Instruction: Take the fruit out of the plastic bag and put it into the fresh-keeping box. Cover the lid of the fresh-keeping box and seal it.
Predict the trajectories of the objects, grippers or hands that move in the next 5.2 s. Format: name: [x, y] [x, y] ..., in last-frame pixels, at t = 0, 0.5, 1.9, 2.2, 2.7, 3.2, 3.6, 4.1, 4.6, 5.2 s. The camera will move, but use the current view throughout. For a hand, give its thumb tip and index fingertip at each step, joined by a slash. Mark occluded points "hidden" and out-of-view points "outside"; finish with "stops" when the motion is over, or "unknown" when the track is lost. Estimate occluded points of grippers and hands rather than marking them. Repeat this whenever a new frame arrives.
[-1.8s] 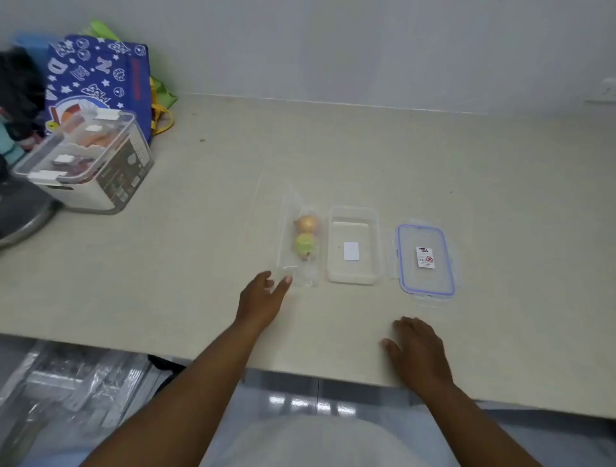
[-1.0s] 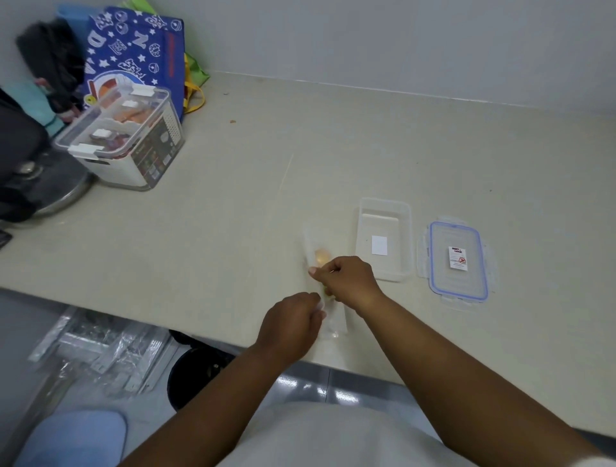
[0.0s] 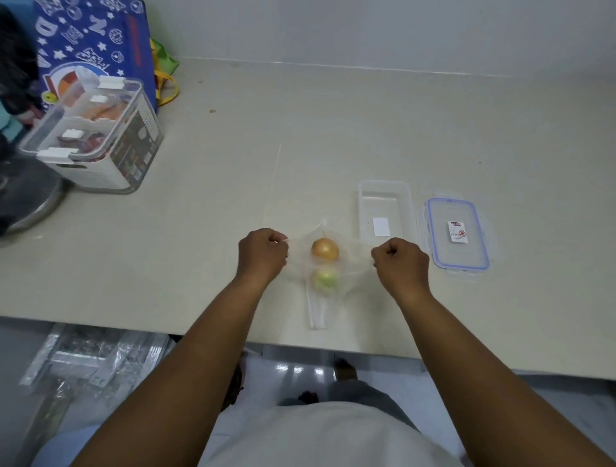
clear plastic bag: [324, 270] [329, 273] [337, 264] [331, 274] [331, 278] [341, 265] [341, 264] [322, 271] [295, 271] [299, 238]
golden brown onion: [324, 250] [322, 250] [322, 250] [322, 248] [322, 262] [379, 191] [375, 205] [380, 202] stops
round green fruit: [325, 279] [334, 277] [378, 227] stops
left hand: [280, 243]/[287, 245] [302, 255]/[300, 247] [309, 246]/[306, 241] [309, 245]/[306, 239] [309, 247]/[306, 242] [309, 244]/[308, 239] [310, 244]/[308, 239] [293, 241]/[297, 249] [277, 271]/[262, 258] [296, 273]/[280, 250]
right hand: [382, 252]/[376, 261] [348, 251]/[339, 238] [373, 232]/[375, 207] [334, 257]/[325, 245] [326, 260]/[329, 251] [377, 196]/[383, 185] [377, 209]/[384, 207] [350, 260]/[338, 251] [320, 293]/[309, 265] [310, 266]/[313, 225]

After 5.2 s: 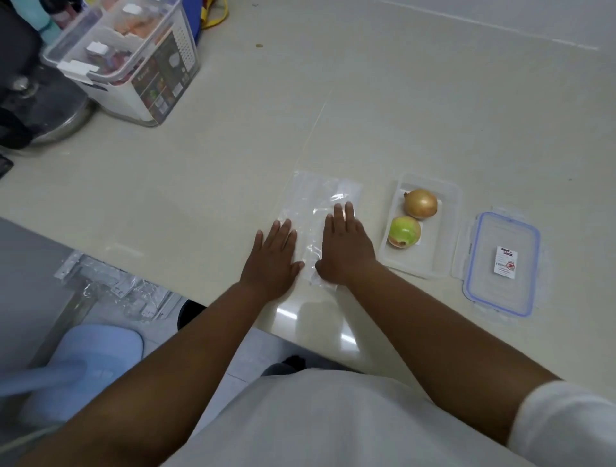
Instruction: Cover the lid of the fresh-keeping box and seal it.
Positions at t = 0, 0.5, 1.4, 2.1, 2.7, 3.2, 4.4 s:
clear plastic bag: [315, 221] [321, 207] [309, 201] stops
clear lid with blue rim: [503, 264] [503, 264] [510, 265] [511, 252] [424, 222] [430, 215] [427, 218]
left hand: [300, 261]/[291, 230] [304, 237]/[295, 208] [509, 279]/[479, 257] [466, 244]/[455, 215] [404, 213]/[375, 196] [411, 205]/[379, 188] [413, 213]/[389, 209]
right hand: [317, 257]/[333, 212] [325, 233]/[341, 185] [531, 286]/[553, 287] [517, 266]/[523, 270] [446, 227]/[461, 242] [453, 219]/[464, 231] [446, 225]/[459, 236]

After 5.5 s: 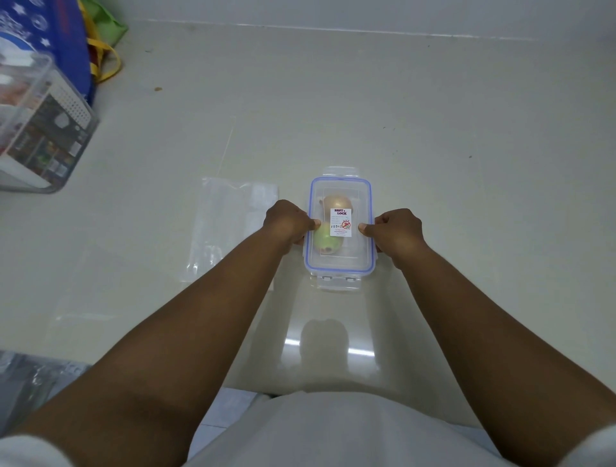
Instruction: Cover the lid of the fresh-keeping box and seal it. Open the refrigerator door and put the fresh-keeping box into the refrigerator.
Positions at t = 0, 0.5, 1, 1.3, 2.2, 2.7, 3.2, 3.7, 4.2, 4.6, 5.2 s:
golden brown onion: [337, 206] [337, 206] [337, 206] [337, 206] [330, 216] [297, 279] [296, 285] [296, 285] [296, 283] [295, 286] [295, 297]
round green fruit: [328, 240] [328, 240] [328, 240] [328, 240] [328, 248] [354, 295] [352, 288] [352, 288] [332, 287] [343, 290] [343, 302]
clear plastic food box: [340, 231] [340, 231] [340, 231] [340, 231] [338, 247] [333, 281] [333, 279] [333, 279] [336, 270] [341, 264] [350, 239]
clear lid with blue rim: [341, 224] [342, 225] [343, 225] [346, 226] [346, 236] [340, 261] [342, 261] [342, 261] [344, 253] [348, 249] [353, 229]
left hand: [323, 220]/[310, 222] [321, 220]/[311, 221] [321, 222]/[311, 224] [323, 223]/[309, 229] [323, 249]/[313, 254] [277, 261]/[265, 260] [287, 268]/[274, 267] [288, 265]/[278, 268] [288, 264]/[282, 261] [284, 264]/[273, 254] outside
right hand: [357, 226]/[373, 234] [357, 226]/[371, 233] [360, 225]/[376, 239] [356, 239]/[378, 251] [367, 242]/[374, 254] [354, 245]/[347, 237] [376, 282]/[399, 299] [374, 281]/[391, 287] [381, 278]/[383, 299] [382, 296]/[397, 292] outside

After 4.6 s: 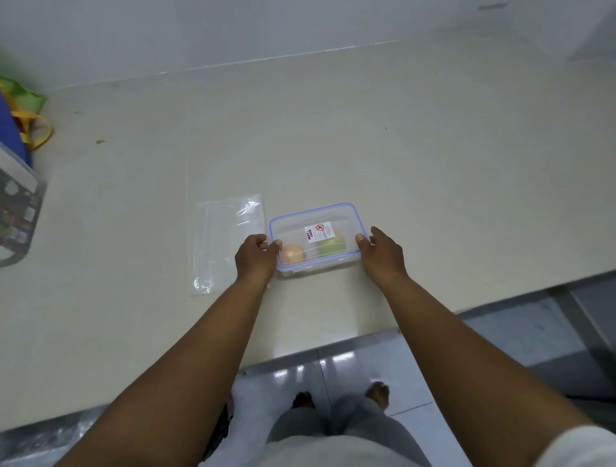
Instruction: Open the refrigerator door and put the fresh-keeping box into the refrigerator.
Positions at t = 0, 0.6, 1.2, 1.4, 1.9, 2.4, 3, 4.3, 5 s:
clear plastic food box: [319, 242] [318, 224] [318, 224] [318, 224] [318, 224] [318, 224] [318, 224] [318, 224] [323, 248]
clear lid with blue rim: [319, 235] [317, 216] [317, 216] [317, 216] [317, 216] [317, 216] [317, 216] [317, 216] [323, 243]
left hand: [276, 241]/[264, 240] [513, 353]/[518, 345] outside outside outside outside unknown
right hand: [362, 237]/[371, 235] outside outside outside outside unknown

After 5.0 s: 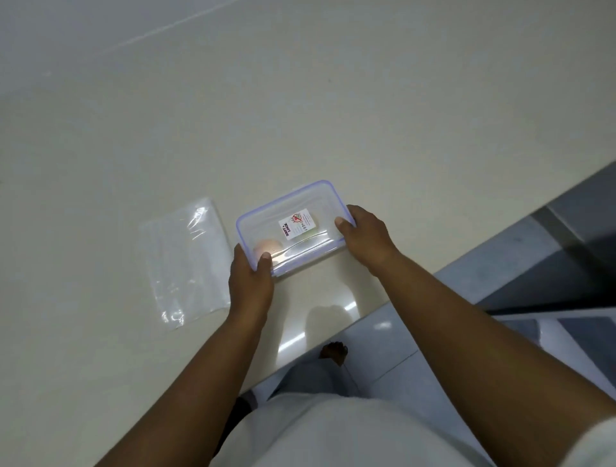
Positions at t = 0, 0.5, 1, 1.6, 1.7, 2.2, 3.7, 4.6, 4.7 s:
golden brown onion: [269, 251] [503, 316] outside outside outside outside outside stops
round green fruit: [303, 229] [560, 323] outside outside outside outside outside stops
clear plastic food box: [296, 232] [442, 299] outside outside outside outside outside stops
clear lid with blue rim: [295, 225] [440, 294] outside outside outside outside outside stops
left hand: [266, 253]/[259, 240] [460, 318]/[459, 290] outside outside outside outside unknown
right hand: [344, 219]/[341, 220] [555, 337]/[546, 320] outside outside outside outside unknown

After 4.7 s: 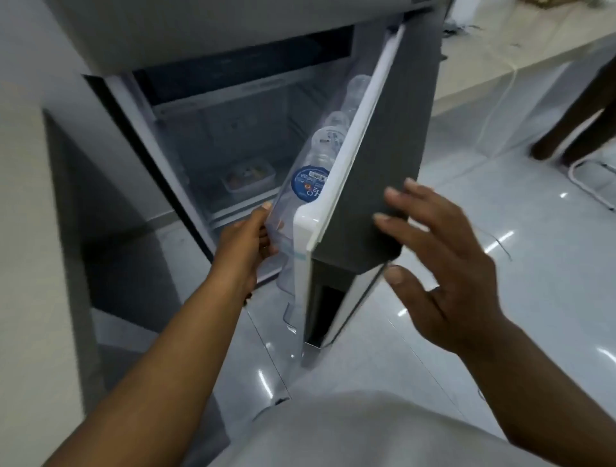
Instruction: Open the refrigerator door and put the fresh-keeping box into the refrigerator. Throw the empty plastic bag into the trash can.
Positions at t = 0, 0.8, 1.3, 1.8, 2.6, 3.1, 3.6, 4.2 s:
grey refrigerator door: [358, 188] [272, 141] [232, 137] [173, 261] hidden hidden hidden hidden
left hand: [272, 208]/[282, 220] [141, 174]/[141, 182] [129, 166]/[129, 173] [65, 456]/[54, 459] outside outside outside outside
right hand: [389, 253]/[383, 215] [159, 149]/[134, 94] [149, 158]/[128, 110] [119, 415]/[89, 420] outside outside outside outside

